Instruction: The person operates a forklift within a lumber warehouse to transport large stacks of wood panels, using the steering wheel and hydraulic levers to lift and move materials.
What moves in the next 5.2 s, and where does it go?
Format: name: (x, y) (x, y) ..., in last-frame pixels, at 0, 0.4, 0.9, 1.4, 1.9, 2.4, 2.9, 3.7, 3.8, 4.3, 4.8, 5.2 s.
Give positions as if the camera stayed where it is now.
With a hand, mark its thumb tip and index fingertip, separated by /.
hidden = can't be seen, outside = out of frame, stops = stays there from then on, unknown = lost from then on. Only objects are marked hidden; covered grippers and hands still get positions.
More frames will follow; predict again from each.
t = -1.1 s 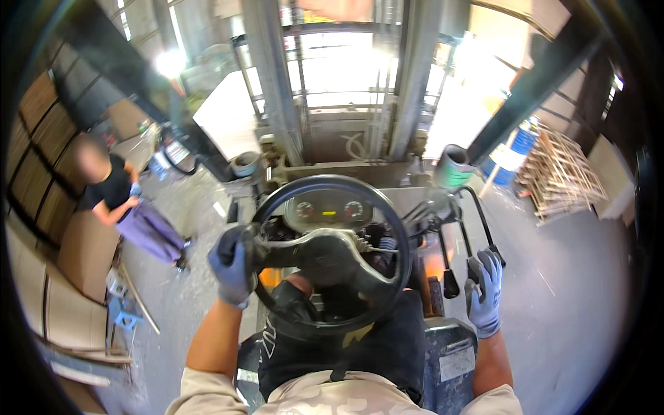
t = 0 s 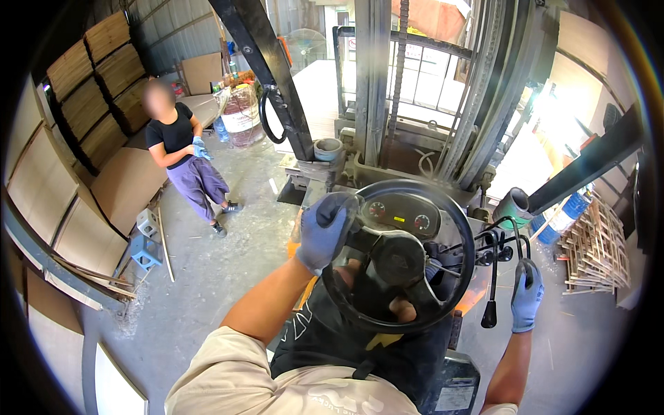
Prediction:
black forklift steering wheel: (397, 256) (397, 257) (396, 259) (392, 265) (392, 265) (390, 268) (390, 271) (392, 272) (393, 273) (397, 272) stops
black-knobbed hydraulic lift lever: (490, 309) (490, 312) (502, 293) (505, 294) (504, 293) (503, 294) (503, 297) (485, 323) (485, 323) (485, 323) (485, 323) hidden
black-knobbed hydraulic tilt lever: (522, 276) (496, 305) (496, 305) (496, 305) (496, 305) (496, 305) (496, 305) (496, 305) (496, 305) (496, 305) (496, 305) (553, 291)
left hand: (348, 205)/(354, 199) (346, 219)/(352, 206) (355, 223)/(361, 209) (352, 226)/(358, 214) (353, 228)/(359, 217) (353, 228)/(359, 220) (355, 236)/(359, 225) (345, 247)/(349, 232) (343, 251)/(348, 236) (331, 274)/(339, 268) (342, 313)/(345, 304) (374, 335)/(379, 327)
right hand: (522, 271)/(523, 264) (482, 331)/(498, 298) (496, 306)/(511, 283) (503, 305)/(512, 287) (504, 305)/(511, 288) (500, 305)/(508, 290) (501, 308)/(508, 293) (490, 333)/(514, 314) (497, 339)/(510, 326) (476, 274)/(477, 272) (484, 347)/(490, 337) (491, 283)/(533, 270)

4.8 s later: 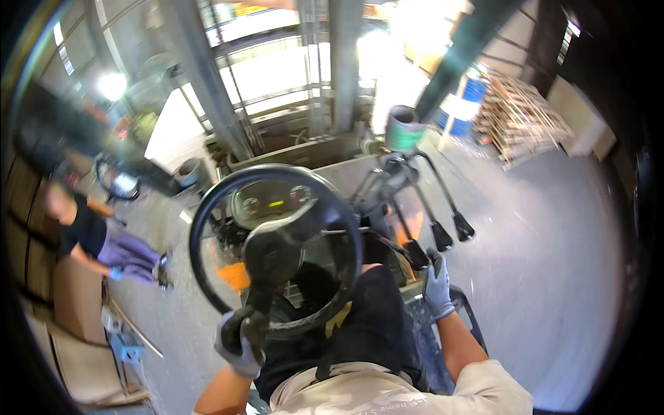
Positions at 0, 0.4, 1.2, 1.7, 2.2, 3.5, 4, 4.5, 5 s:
black forklift steering wheel: (276, 252) (266, 253) (263, 248) (262, 247) (245, 242) (211, 214) (195, 159) (204, 178) (226, 166)
black-knobbed hydraulic lift lever: (415, 252) hidden hidden hidden (398, 243) (398, 223) (383, 191) (356, 148) (366, 124)
black-knobbed hydraulic tilt lever: (440, 234) (448, 200) (433, 195) (438, 202) (426, 207) (427, 164) (421, 148) (398, 142) hidden
left hand: (242, 323)/(241, 312) (284, 329)/(284, 319) (342, 291)/(352, 274) (339, 299)/(350, 279) (351, 281)/(363, 250) (163, 298)/(158, 276) (191, 109)/(194, 93) (320, 206)/(324, 165) (152, 158)/(159, 159)
right hand: (431, 265)/(432, 251) (388, 211)/(434, 174) (386, 206)/(433, 162) (384, 233)/(428, 184) (392, 241)/(434, 194) (413, 213)/(445, 148) (405, 197)/(437, 135) (372, 177)/(386, 145) (358, 151)/(373, 141)

